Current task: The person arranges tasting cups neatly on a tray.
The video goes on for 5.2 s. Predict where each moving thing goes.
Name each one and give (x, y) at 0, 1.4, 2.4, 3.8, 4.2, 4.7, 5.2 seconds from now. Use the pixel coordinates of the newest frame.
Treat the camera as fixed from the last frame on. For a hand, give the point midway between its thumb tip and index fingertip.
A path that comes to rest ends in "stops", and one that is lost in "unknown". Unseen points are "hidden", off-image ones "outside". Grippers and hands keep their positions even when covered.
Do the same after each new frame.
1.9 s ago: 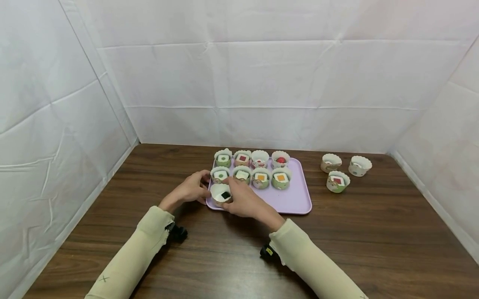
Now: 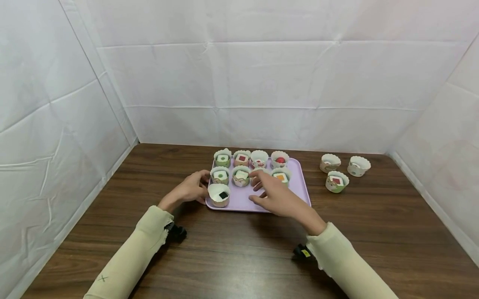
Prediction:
right hand: (251, 185) (330, 164) (342, 172) (334, 177) stops

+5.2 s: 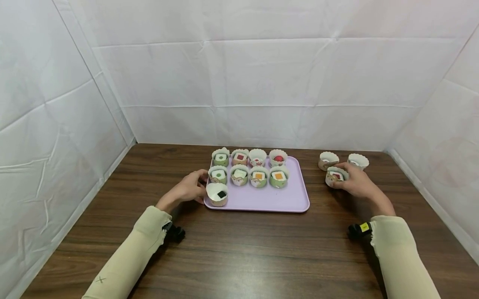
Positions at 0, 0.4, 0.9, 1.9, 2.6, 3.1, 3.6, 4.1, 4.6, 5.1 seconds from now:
green floral paper cup with dark red square sample: (336, 178) (340, 175) (334, 171) (312, 172) (294, 178) (279, 183) (260, 190) (246, 193) (240, 195) (239, 195)
right hand: (331, 173) (334, 171) (328, 168) (307, 170) (290, 177) (275, 182) (257, 189) (246, 190) (239, 191) (239, 190)

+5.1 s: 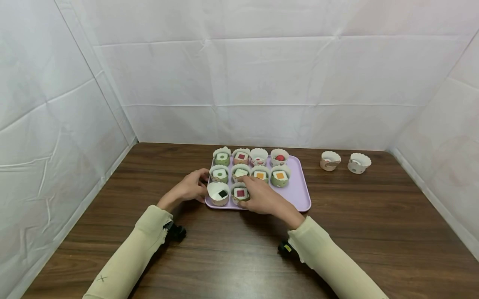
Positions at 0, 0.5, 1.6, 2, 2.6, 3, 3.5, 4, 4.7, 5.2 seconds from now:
right hand: (240, 190) (242, 190) (263, 183) (288, 168) (319, 156) (327, 154) (331, 154) (330, 157) (331, 159) (329, 162)

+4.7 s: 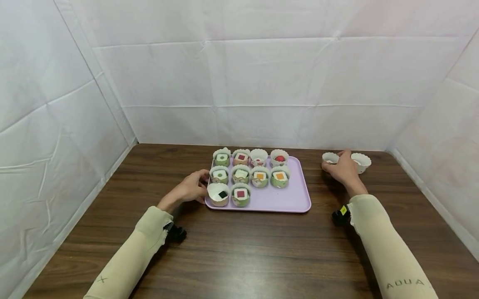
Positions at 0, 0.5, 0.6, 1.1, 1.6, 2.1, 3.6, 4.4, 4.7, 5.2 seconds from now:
pinkish paper cup with small red-topped sample: (331, 162) (331, 165) (330, 166) (323, 168) (315, 170) (304, 174) (266, 195) stops
right hand: (331, 159) (329, 162) (330, 163) (321, 165) (314, 167) (303, 173) (266, 191) (266, 193) (268, 193) (278, 181)

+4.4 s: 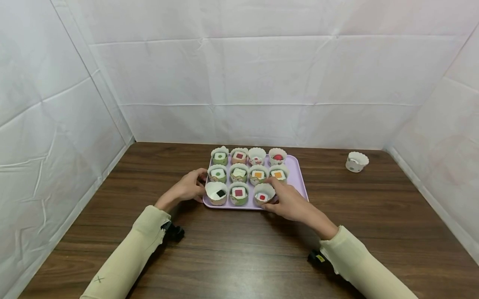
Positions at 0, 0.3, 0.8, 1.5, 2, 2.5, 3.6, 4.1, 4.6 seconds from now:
right hand: (264, 192) (266, 192) (276, 180) (300, 162) (321, 157) (347, 152) (355, 167) (356, 171) (359, 161)

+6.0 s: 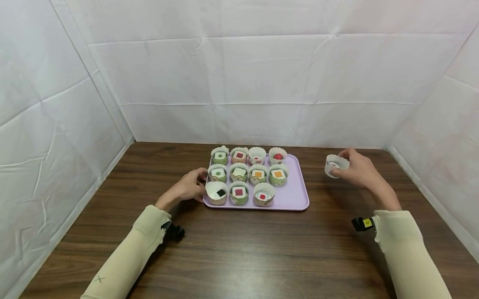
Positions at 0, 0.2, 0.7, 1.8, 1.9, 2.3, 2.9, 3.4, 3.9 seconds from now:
white paper cup with small red-topped sample: (337, 166) (327, 170) (306, 182) (288, 195) stops
right hand: (334, 163) (324, 166) (302, 180) (285, 193) (285, 192) (293, 187) (301, 182) stops

